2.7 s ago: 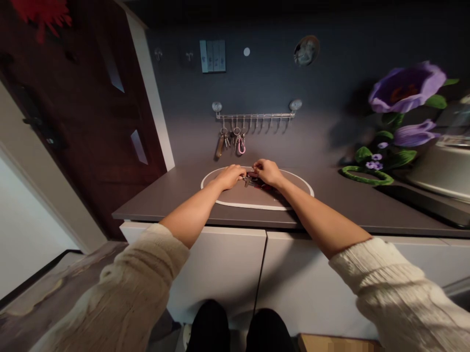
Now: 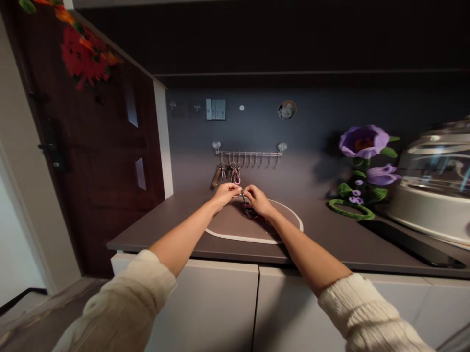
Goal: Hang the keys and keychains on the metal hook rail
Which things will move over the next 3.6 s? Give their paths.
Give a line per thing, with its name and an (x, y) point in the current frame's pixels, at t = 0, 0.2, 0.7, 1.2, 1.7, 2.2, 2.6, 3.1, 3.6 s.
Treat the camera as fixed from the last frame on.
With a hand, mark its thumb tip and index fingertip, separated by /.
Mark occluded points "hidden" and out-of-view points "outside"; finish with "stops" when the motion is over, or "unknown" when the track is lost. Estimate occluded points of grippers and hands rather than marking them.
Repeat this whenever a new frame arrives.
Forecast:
small silver key on a ring: (243, 195) (245, 188) (250, 173) (246, 169) (247, 172) (246, 171) stops
left hand: (243, 189)/(242, 190) (241, 179)/(243, 184) (242, 193)/(239, 199) (241, 193)/(237, 198) (240, 194)/(236, 198) (240, 195)/(238, 198) (239, 199)/(241, 200) (241, 199)/(242, 201) (242, 202)/(241, 203)
right hand: (244, 191)/(245, 194) (248, 185)/(248, 188) (252, 166)/(251, 168) (248, 162)/(245, 166) (248, 168)/(246, 169) (246, 170)/(244, 169) (248, 177)/(247, 177) (254, 190)/(252, 190) (255, 198)/(251, 197)

